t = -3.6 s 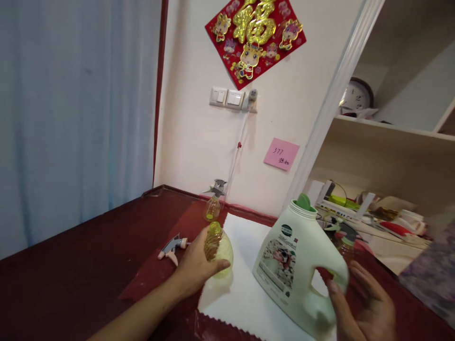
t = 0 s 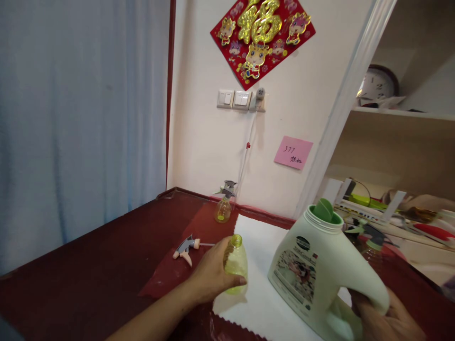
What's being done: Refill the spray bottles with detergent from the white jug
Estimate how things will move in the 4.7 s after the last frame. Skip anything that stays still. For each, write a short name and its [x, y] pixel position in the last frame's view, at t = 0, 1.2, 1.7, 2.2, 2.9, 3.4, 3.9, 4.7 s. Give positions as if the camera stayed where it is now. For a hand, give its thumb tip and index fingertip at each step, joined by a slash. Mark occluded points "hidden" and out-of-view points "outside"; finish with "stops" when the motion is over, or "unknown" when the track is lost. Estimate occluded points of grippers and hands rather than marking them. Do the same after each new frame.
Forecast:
white detergent jug: [321, 277] [313, 257] [350, 249] [354, 236] [333, 225] [333, 222] [334, 220] [332, 218]
yellow ribbed spray bottle: [235, 264] [235, 259] [239, 241] [262, 238] stops
left hand: [246, 283]/[239, 238] [245, 275]/[236, 233] [250, 253]/[241, 222] [270, 250]/[262, 222] [267, 252]/[263, 225] stops
right hand: [353, 287]/[355, 281] [345, 256]/[338, 245] [393, 247]/[375, 230] [391, 234]/[366, 218] [358, 225]/[341, 215] [353, 220]/[333, 210] [348, 216]/[330, 208] [349, 212]/[333, 203]

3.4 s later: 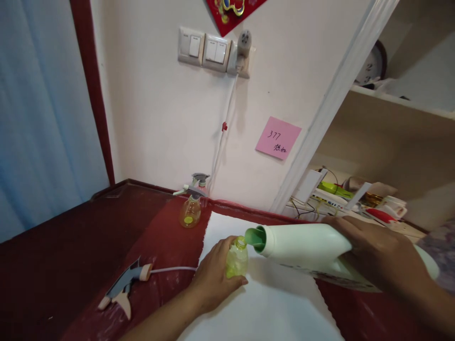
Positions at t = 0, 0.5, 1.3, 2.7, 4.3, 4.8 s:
white detergent jug: [333, 252] [334, 249] [332, 246] [339, 245] [340, 241] [340, 240]
right hand: [349, 240]/[325, 225] [343, 234]/[322, 222] [345, 230]/[326, 216] [342, 232]/[325, 221] [342, 227]/[325, 218] unknown

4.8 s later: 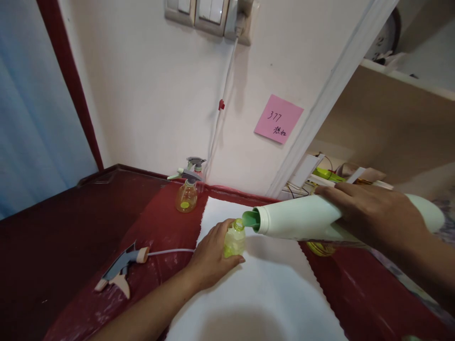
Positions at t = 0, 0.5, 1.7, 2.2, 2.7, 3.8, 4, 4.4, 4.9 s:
white detergent jug: [336, 219] [337, 219] [341, 218] [343, 217] [343, 218] [348, 217] stops

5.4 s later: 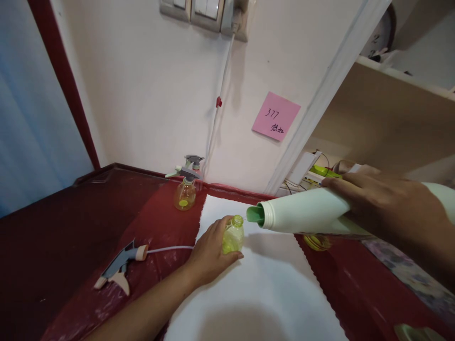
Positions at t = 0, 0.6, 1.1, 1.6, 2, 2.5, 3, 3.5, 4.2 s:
right hand: [353, 194]/[329, 188] [352, 195]/[329, 189] [353, 194]/[330, 189] [352, 194]/[329, 188] [352, 193]/[329, 189] [348, 196]/[326, 190] [349, 196]/[325, 189] [349, 196]/[326, 189] [344, 203]/[327, 196]

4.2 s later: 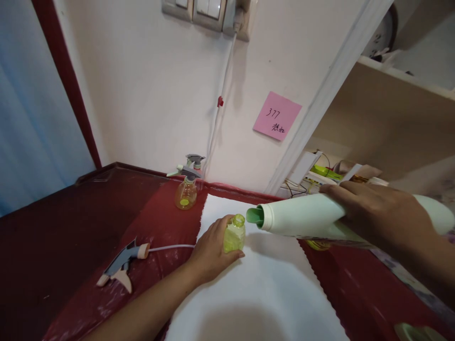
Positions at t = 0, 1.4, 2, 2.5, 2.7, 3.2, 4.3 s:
white detergent jug: [341, 217] [276, 204] [279, 207] stops
yellow ribbed spray bottle: [234, 235] [232, 235] [232, 234] [245, 241] [254, 260] [257, 264] [252, 270]
left hand: [240, 252]/[235, 218] [237, 247]/[230, 216] [239, 244]/[230, 214] [257, 257]/[244, 221] [270, 284]/[264, 241] [269, 287]/[261, 241] [260, 294]/[242, 268]
right hand: [343, 203]/[327, 196] [289, 199]/[290, 201] [300, 236]/[299, 231] [269, 265]/[273, 240] [256, 286]/[263, 241] [255, 304]/[260, 243] [252, 296]/[257, 248]

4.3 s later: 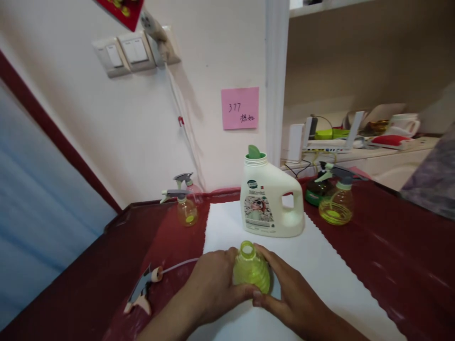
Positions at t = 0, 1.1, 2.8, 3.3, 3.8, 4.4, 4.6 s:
gray and peach spray head with tube: [143, 287] [134, 301] [126, 257] hidden hidden [235, 239] [234, 239]
left hand: [259, 294]/[242, 270] [181, 259]/[183, 244] [133, 256]/[120, 234] unknown

